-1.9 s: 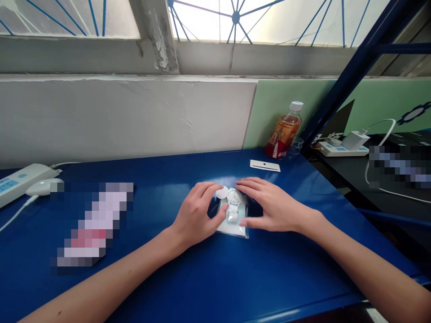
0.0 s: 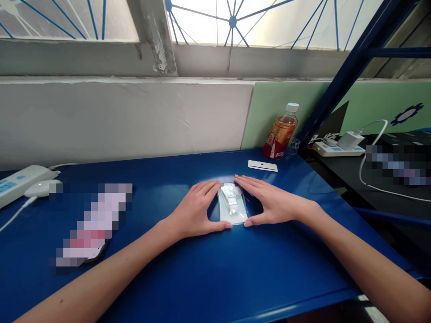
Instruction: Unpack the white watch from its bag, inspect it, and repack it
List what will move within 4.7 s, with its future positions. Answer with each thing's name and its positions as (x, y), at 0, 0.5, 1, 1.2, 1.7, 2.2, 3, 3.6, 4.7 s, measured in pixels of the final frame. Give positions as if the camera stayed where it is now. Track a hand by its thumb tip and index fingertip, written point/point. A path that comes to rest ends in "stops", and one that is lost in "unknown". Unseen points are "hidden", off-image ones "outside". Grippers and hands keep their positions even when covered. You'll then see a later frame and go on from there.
clear plastic bag with white card: (232, 205) (227, 193) (227, 197) stops
round white tag: hidden (220, 179) (231, 177) (233, 178) (260, 210) stops
left hand: (231, 227)/(225, 184) (217, 199)/(222, 188) (224, 210)/(226, 188) (225, 211)/(225, 187) (220, 199)/(224, 190) (220, 202)/(222, 184) (228, 213)/(222, 188) (227, 211)/(222, 190) (226, 209)/(222, 190)
right hand: (248, 228)/(236, 179) (245, 194)/(238, 175) (246, 207)/(234, 188) (246, 209)/(234, 186) (246, 199)/(234, 195) (242, 187)/(239, 185) (241, 210)/(235, 187) (243, 195)/(232, 189) (245, 195)/(237, 190)

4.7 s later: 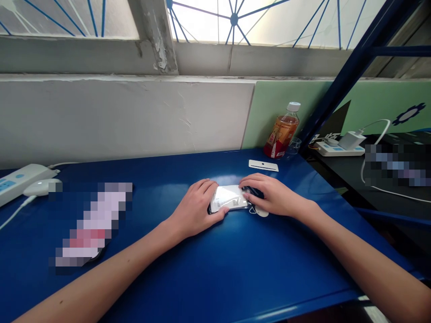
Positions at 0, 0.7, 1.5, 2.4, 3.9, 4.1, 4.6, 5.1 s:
white wristwatch: hidden hidden (248, 192) (254, 193) (248, 197) (246, 199) (237, 174) (229, 179)
clear plastic bag with white card: (229, 197) (229, 198) (228, 197) (228, 197) (229, 200) (225, 198) (213, 191) (213, 191)
left hand: (227, 209)/(222, 189) (227, 209)/(222, 188) (226, 208)/(221, 187) (225, 207)/(221, 189) (231, 209)/(239, 192) (224, 201)/(232, 197) (243, 204)/(250, 209) (237, 195)/(249, 200)
right hand: (246, 195)/(238, 189) (249, 202)/(237, 186) (254, 199)/(250, 194) (251, 202)/(252, 194) (241, 201)/(238, 196) (237, 206)/(233, 195) (228, 162)/(227, 180) (237, 155)/(211, 161)

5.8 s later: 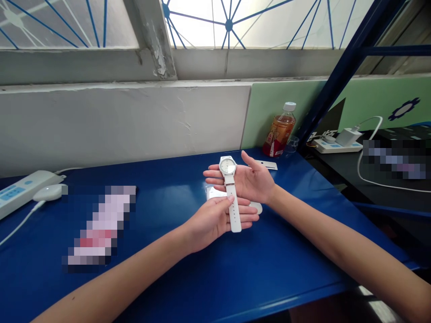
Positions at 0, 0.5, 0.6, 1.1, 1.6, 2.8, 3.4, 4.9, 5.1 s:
right hand: (240, 153)/(211, 168) (241, 150)/(211, 167) (242, 150)/(211, 167) (244, 148)/(212, 167) (244, 148)/(212, 165) (232, 164)/(215, 168) (223, 161)/(209, 163) (249, 141)/(211, 163) (246, 142)/(213, 162)

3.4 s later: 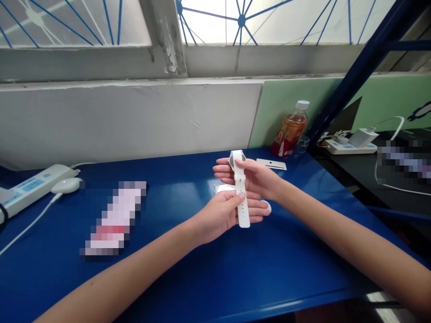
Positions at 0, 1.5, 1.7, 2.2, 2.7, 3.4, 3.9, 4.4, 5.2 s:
white wristwatch: (239, 177) (239, 178) (238, 178) (244, 168) (241, 164) (241, 178) (242, 178) (240, 174) (242, 180)
left hand: (249, 192)/(261, 198) (243, 192)/(261, 198) (241, 192)/(260, 198) (227, 174)/(255, 189) (236, 180)/(242, 176) (251, 191)/(255, 196) (250, 193)/(254, 197) (241, 187)/(247, 193) (228, 189)/(234, 177)
right hand: (232, 159)/(219, 161) (259, 139)/(221, 160) (257, 140)/(222, 160) (252, 146)/(234, 147) (247, 146)/(244, 156) (252, 137)/(224, 151) (258, 134)/(222, 152) (261, 132)/(225, 151) (257, 182)/(246, 174)

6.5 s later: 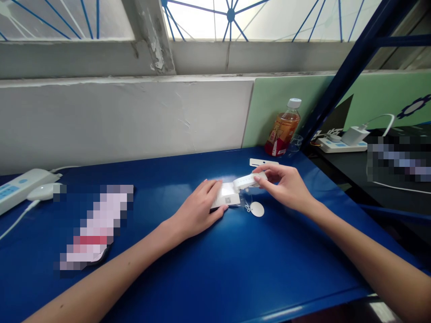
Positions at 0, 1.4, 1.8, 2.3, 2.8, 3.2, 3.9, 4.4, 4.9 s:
white wristwatch: (249, 181) (238, 190) (239, 190) hidden hidden hidden hidden hidden hidden
right hand: (255, 178)/(254, 176) (245, 196)/(237, 194) (259, 201)/(242, 194) (254, 205)/(242, 168) (255, 190)/(242, 175) (252, 186)/(245, 178) (249, 196)/(240, 189) (247, 199)/(238, 188) (244, 206)/(233, 195)

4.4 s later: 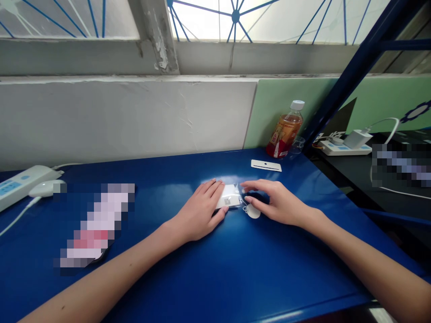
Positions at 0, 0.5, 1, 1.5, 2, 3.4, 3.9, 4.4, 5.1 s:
white wristwatch: hidden hidden hidden hidden hidden (244, 185) (231, 198) stops
clear plastic bag with white card: (230, 196) (229, 197) (229, 197) (230, 197) (229, 198) (240, 187) (233, 206) stops
round white tag: (253, 211) (253, 211) (253, 211) (253, 211) (253, 211) (229, 171) hidden hidden hidden
left hand: (228, 209)/(228, 186) (228, 209)/(227, 187) (228, 209)/(228, 187) (228, 209)/(227, 187) (229, 209)/(229, 188) (230, 213)/(224, 175) (234, 225)/(228, 184) (229, 231)/(226, 184) (230, 230)/(226, 184)
right hand: (249, 200)/(239, 189) (246, 207)/(235, 195) (248, 208)/(235, 193) (248, 208)/(234, 195) (242, 218)/(232, 195) (255, 175)/(254, 178) (243, 196)/(236, 183) (244, 225)/(234, 182) (245, 226)/(236, 179)

